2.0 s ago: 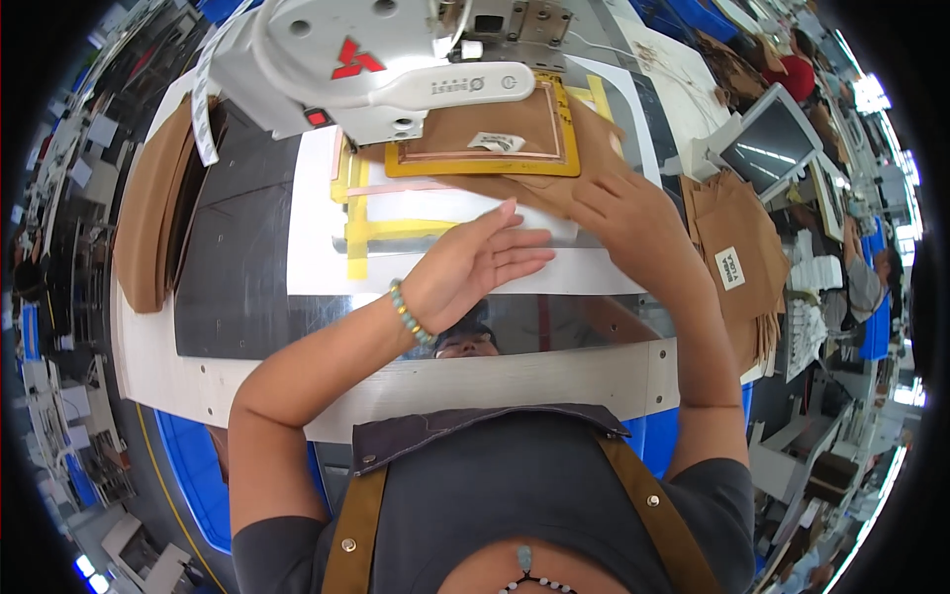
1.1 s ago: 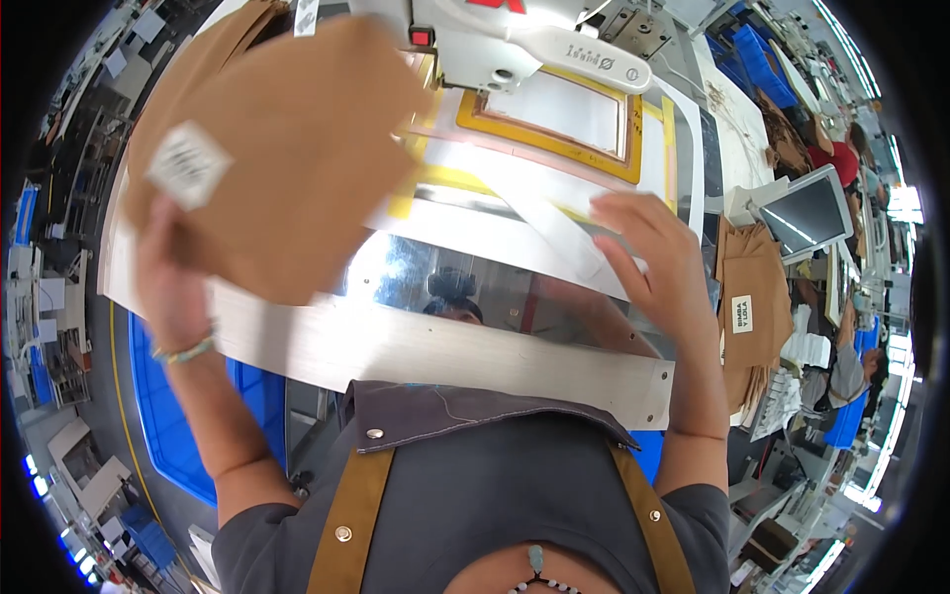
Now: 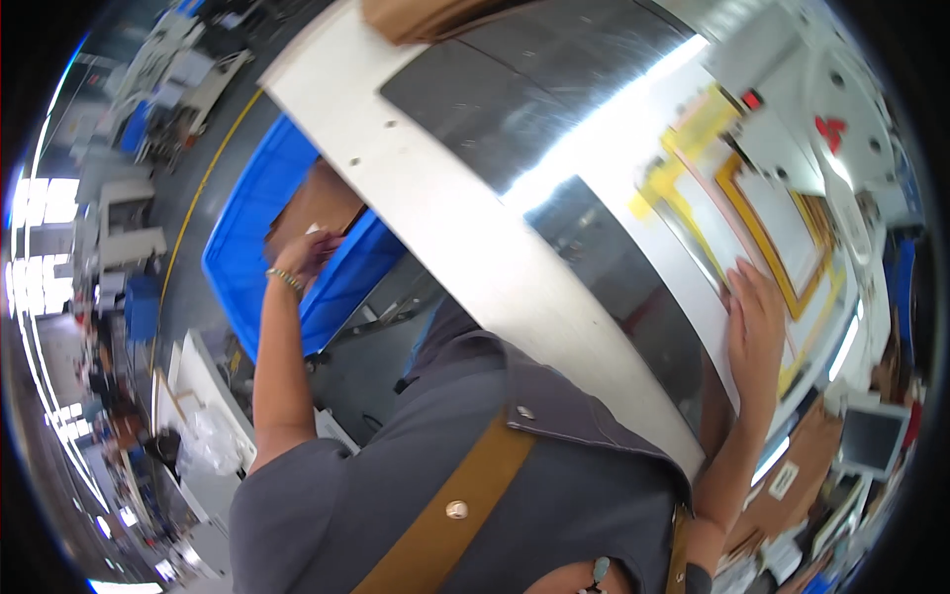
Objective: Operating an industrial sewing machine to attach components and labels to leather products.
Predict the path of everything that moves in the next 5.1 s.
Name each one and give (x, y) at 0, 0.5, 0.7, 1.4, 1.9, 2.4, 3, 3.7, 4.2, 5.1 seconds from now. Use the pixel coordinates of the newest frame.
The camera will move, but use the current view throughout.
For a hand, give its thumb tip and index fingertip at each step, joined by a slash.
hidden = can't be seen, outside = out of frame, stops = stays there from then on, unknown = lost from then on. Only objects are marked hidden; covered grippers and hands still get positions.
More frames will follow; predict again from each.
white backing strip: hidden hidden hidden (719, 255) (730, 269) (732, 278) (707, 245) (751, 241) (761, 246) (727, 185)
stack of white backing strips: (729, 290) (729, 290) (729, 290) (712, 258) (724, 272) (726, 282) (704, 257) (728, 275) stops
left hand: (318, 230)/(330, 235) (608, 230)/(653, 213) (669, 262)/(713, 263) (688, 256)/(703, 215) (687, 235)/(701, 209) (681, 247)/(703, 213) (690, 232)/(692, 220) (703, 215)/(701, 209) (676, 209)/(694, 168) (677, 224)/(697, 169)
right hand: (739, 302)/(734, 271) (665, 380)/(705, 321) (701, 380)/(734, 336) (727, 291)/(743, 276) (770, 303)/(770, 297) (742, 353)/(774, 334) (711, 258)/(724, 239) (759, 257)/(757, 255) (756, 225)/(762, 237) (729, 205)/(739, 208)

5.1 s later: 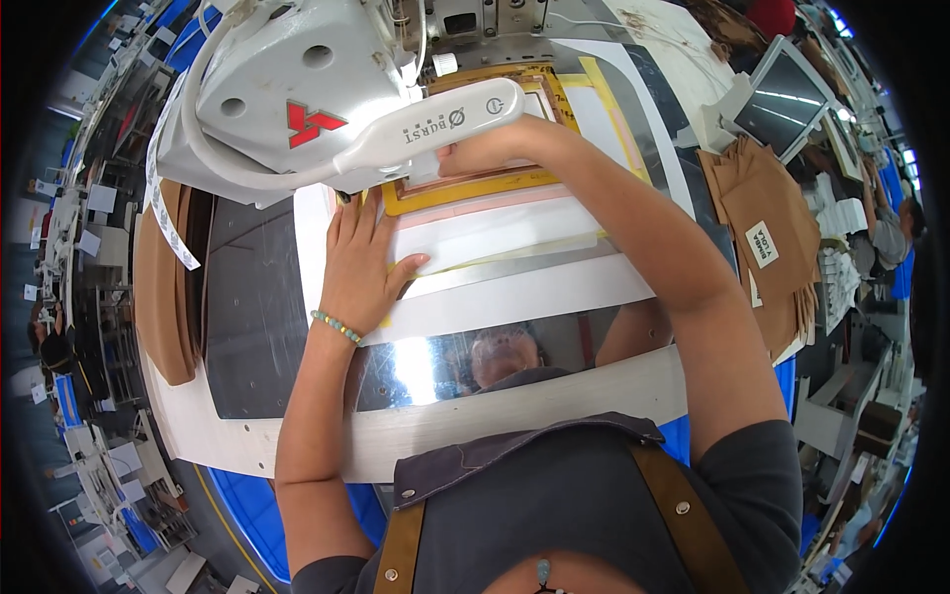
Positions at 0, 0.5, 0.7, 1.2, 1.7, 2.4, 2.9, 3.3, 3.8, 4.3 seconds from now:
white backing strip: (426, 168) (421, 168) (421, 166) (475, 160) (475, 153) (476, 152) (471, 155) (457, 166) (434, 170) (478, 157)
right hand: (446, 177)/(456, 164) (437, 179)/(441, 165) (439, 181)/(443, 170) (460, 158)/(460, 152) (547, 148)/(542, 145) (561, 145)/(551, 149) (554, 145)/(553, 149) (532, 152)/(535, 158) (482, 156)/(470, 163) (540, 126)/(525, 119)

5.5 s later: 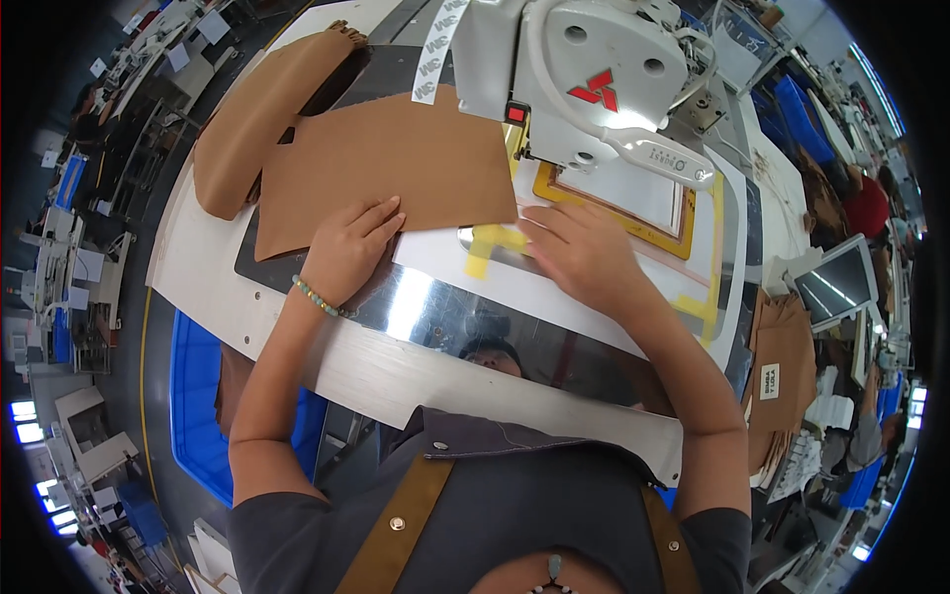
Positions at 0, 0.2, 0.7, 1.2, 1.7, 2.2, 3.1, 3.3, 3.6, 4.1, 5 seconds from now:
large brown leather panel: (389, 171) (392, 171) (443, 164) (626, 194) (637, 198) (629, 197) (617, 193) (624, 193) (659, 210) stops
small brown pocket piece with white label: (784, 371) (784, 371) (784, 371) (784, 371) (784, 371) (784, 371) (784, 371) (784, 371) (784, 371) (790, 343) (603, 174)
left hand: (386, 231)/(398, 215) (364, 244)/(374, 226) (320, 211)/(326, 197) (484, 186)/(505, 172) (466, 190)/(487, 179) (475, 193)/(495, 183) (475, 218)/(483, 180) (468, 214)/(479, 177) (456, 204)/(474, 171) (457, 204)/(474, 171) (489, 153)/(499, 142)
right hand: (539, 249)/(532, 234) (495, 241)/(486, 229) (554, 244)/(551, 236) (710, 280)/(710, 268) (693, 292)/(694, 275) (702, 298)/(701, 279) (693, 303)/(697, 269) (691, 303)/(696, 269) (728, 302)/(736, 282) (775, 349)/(782, 350) (612, 178)/(597, 166)

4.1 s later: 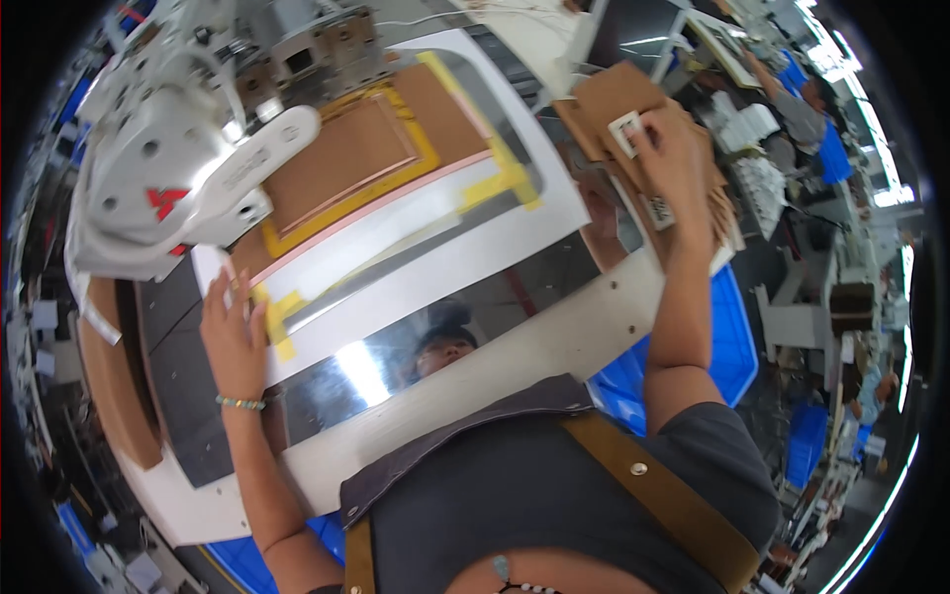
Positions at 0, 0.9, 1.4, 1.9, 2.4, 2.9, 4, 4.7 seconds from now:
small brown pocket piece with white label: (631, 119) (330, 163) (327, 164) (319, 161) (324, 165) (334, 169) (342, 163) (336, 157)
left hand: (256, 304)/(243, 270) (246, 241)/(247, 224) (261, 208)/(262, 184) (236, 231)/(226, 205) (266, 200)/(266, 181) (267, 203)/(269, 184) (261, 222)/(255, 195) (230, 184)/(245, 166)
right hand: (625, 137)/(634, 130) (339, 158)/(320, 163) (333, 156)/(313, 165) (319, 146)/(302, 154) (329, 157)/(314, 164) (312, 210)/(302, 212) (317, 200)/(292, 220) (311, 200)/(290, 215)

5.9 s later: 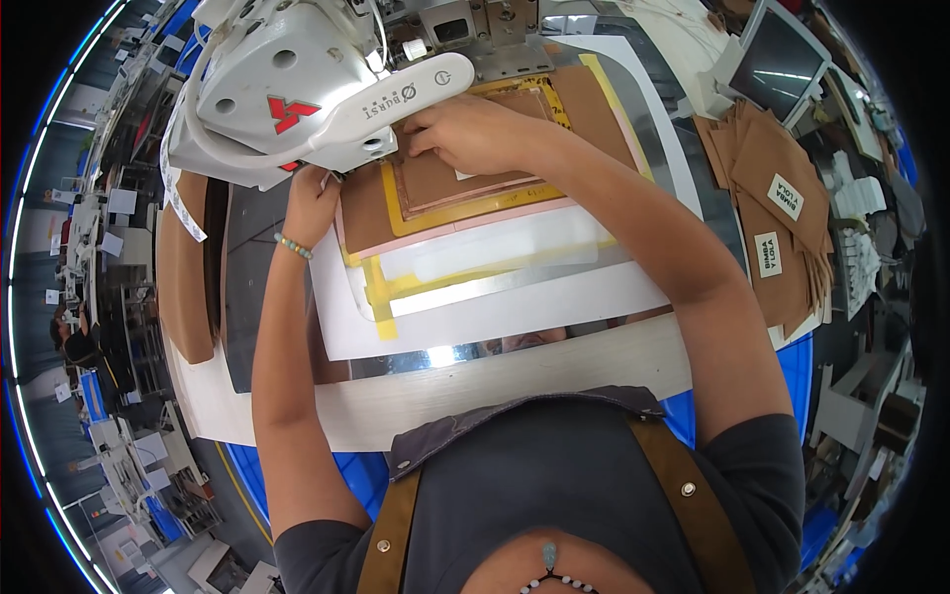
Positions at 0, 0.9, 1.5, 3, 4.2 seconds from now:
small brown pocket piece with white label: (475, 156) (483, 183) (483, 186) (414, 199) (339, 177)
left hand: (338, 176)/(342, 164) (432, 226)/(446, 196) (440, 223)/(442, 179) (458, 223)/(456, 183) (371, 254)/(379, 216)
right hand: (440, 146)/(416, 154) (562, 164)/(542, 150) (572, 173)/(547, 150) (500, 179)/(478, 155) (495, 226)/(467, 206)

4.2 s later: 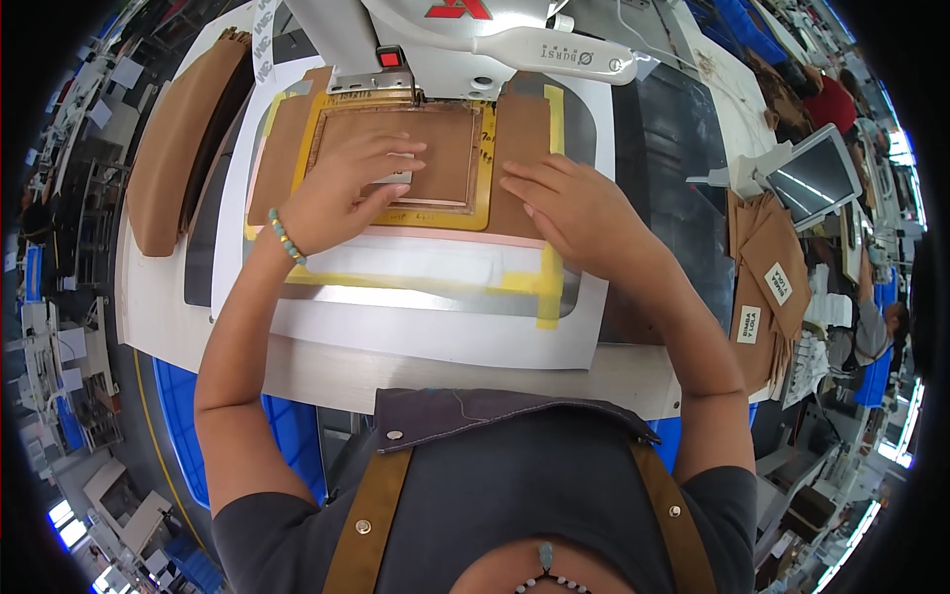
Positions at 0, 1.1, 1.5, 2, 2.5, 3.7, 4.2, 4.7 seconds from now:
large brown leather panel: (401, 160) (401, 160) (401, 160) (401, 160) (401, 160) (538, 115) (542, 126) (299, 242)
small brown pocket piece with white label: (401, 156) (401, 156) (401, 156) (401, 156) (401, 156) (542, 104) (545, 110) (288, 254)
left hand: (394, 195)/(419, 160) (418, 203)/(453, 182) (429, 171)/(458, 154) (430, 133)/(451, 117) (297, 107)/(299, 89) (384, 130)/(391, 120) (393, 156)/(393, 148) (187, 300)/(184, 296)
right hand: (533, 214)/(513, 184) (495, 204)/(468, 183) (532, 189)/(508, 165) (544, 170)/(529, 151) (540, 161)/(526, 145) (655, 178)/(643, 168) (677, 188)/(667, 180) (558, 240)/(548, 225)

